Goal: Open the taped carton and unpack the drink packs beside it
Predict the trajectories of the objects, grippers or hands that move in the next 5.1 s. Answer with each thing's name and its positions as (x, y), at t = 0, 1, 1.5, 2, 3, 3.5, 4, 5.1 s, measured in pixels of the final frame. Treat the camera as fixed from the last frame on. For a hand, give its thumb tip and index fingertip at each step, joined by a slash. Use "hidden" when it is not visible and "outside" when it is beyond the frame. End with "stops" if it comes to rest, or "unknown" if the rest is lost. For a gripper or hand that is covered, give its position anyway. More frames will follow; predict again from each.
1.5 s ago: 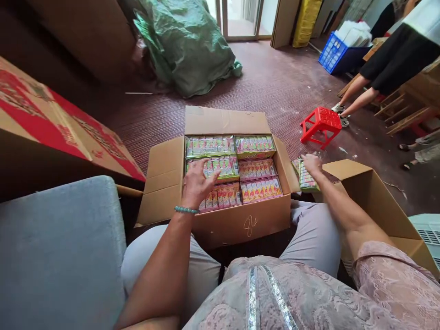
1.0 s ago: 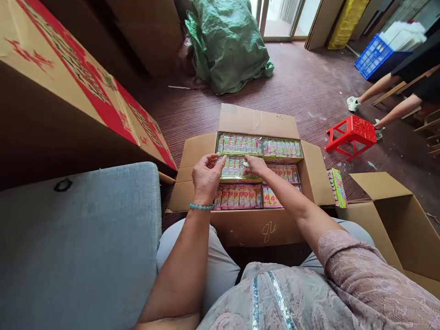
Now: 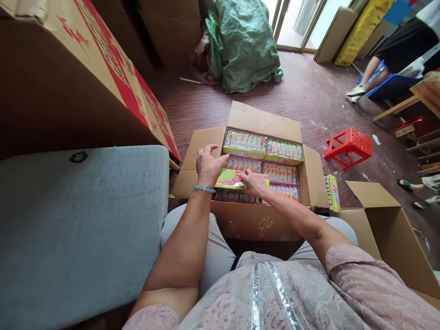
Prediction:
green drink pack: (241, 181) (284, 190) (281, 190) (274, 189) (338, 182) (329, 168) (320, 154) (317, 145)
green drink pack: (284, 152) (284, 152) (284, 152) (284, 152) (284, 152) (284, 152) (284, 152) (286, 162)
left hand: (226, 155)/(218, 147) (265, 199)/(267, 180) (261, 196)/(266, 181) (262, 196)/(265, 179) (258, 199)/(260, 190) (259, 199)/(261, 190) (259, 199)/(263, 191) (262, 185)/(262, 174)
right hand: (245, 190)/(242, 178) (275, 188)/(272, 189) (301, 195)/(295, 196) (287, 203)/(288, 184) (341, 180)/(348, 185) unknown

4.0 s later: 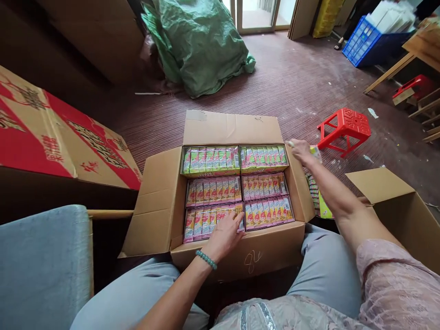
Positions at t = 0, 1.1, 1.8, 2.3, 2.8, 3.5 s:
green drink pack: (309, 151) (302, 139) stops
green drink pack: (263, 158) (267, 174) (261, 206) (264, 206) (264, 203) (261, 206)
left hand: (239, 232)/(244, 218) (237, 214)/(237, 199) (244, 222)/(241, 194) (242, 218)/(241, 199) (237, 216)/(240, 200) (236, 217)/(240, 202)
right hand: (291, 145)/(292, 147) (268, 191)/(264, 171) (261, 207)/(264, 199) (248, 212)/(246, 210) (309, 196)/(306, 197) (281, 205)/(277, 204)

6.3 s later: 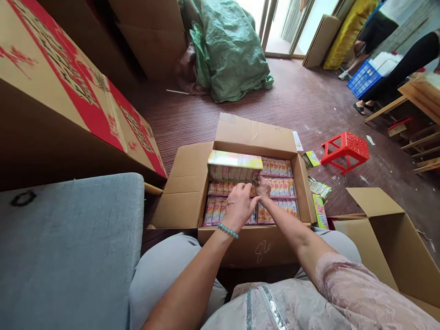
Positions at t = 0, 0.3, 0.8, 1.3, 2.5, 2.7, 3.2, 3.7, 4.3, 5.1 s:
green drink pack: (235, 166) (235, 169) (256, 194) (271, 204) (274, 209) (280, 207) (340, 184) (345, 183) (350, 182) (350, 182)
pink grapefruit drink pack: (280, 188) (280, 188) (280, 188) (280, 188) (280, 188) (280, 188) (280, 188) (280, 188) (280, 188) (299, 185)
left hand: (257, 196)/(253, 190) (244, 188)/(238, 178) (250, 207)/(238, 179) (254, 219)/(250, 192) (258, 218)/(259, 197) (268, 219)/(261, 194) (241, 180)/(228, 180) (229, 170)/(213, 173) (253, 175)/(247, 171) (279, 183)/(273, 179)
right hand: (260, 182)/(257, 181) (253, 184)/(260, 164) (273, 200)/(269, 181) (278, 202)/(272, 201) (282, 214)/(271, 194) (281, 214)/(272, 194) (332, 185)/(337, 185) unknown

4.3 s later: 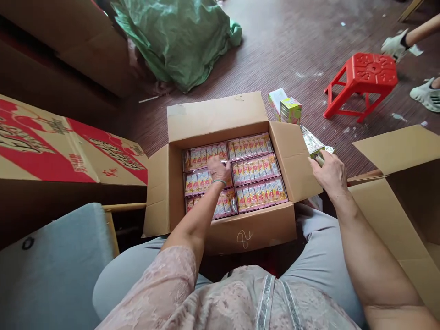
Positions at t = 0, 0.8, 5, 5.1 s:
pink grapefruit drink pack: (256, 169) (257, 167) (257, 214) (260, 212)
left hand: (227, 162)/(220, 160) (260, 162)/(254, 159) (238, 216)/(242, 203) (240, 221)/(240, 204)

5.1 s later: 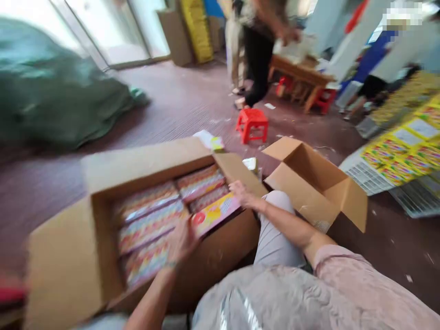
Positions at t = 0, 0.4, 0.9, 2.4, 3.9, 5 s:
pink grapefruit drink pack: (215, 212) (227, 204) (228, 203) (230, 157) (250, 176) (250, 176)
pink grapefruit drink pack: hidden hidden hidden (220, 215) (217, 226) (221, 228)
left hand: (200, 234)/(195, 220) (211, 229)/(198, 215) (207, 228)/(199, 216) (208, 225)/(205, 210) (211, 251)/(223, 234) (200, 250)/(192, 230)
right hand: (231, 198)/(227, 194) (215, 214)/(214, 214) (208, 218)/(209, 219) (237, 161)/(247, 159) (224, 205)/(235, 208) (221, 227)/(217, 221)

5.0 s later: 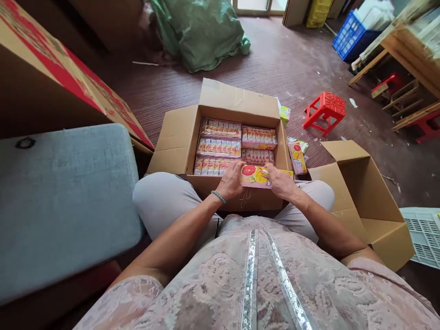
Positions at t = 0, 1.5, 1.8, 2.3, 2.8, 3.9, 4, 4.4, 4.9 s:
pink grapefruit drink pack: (265, 177) (265, 171) (264, 169) (281, 153) (304, 153) stops
pink grapefruit drink pack: (259, 137) (259, 137) (259, 137) (259, 137) (259, 137) (257, 143) (260, 154) stops
small white cutter: hidden hidden hidden hidden hidden (255, 135) (257, 152) stops
left hand: (244, 181)/(246, 164) (241, 177)/(242, 161) (246, 175)/(244, 158) (244, 166)/(238, 148) (234, 173)/(230, 166) (228, 145)/(225, 144) (229, 147)/(226, 145) (238, 152)/(236, 143) (255, 155)/(247, 150)
right hand: (267, 175)/(265, 170) (307, 168)/(307, 170) (274, 184)/(270, 161) (291, 162)/(296, 153) (302, 162)/(308, 160) (257, 138)/(256, 139) (260, 149)/(258, 149) stops

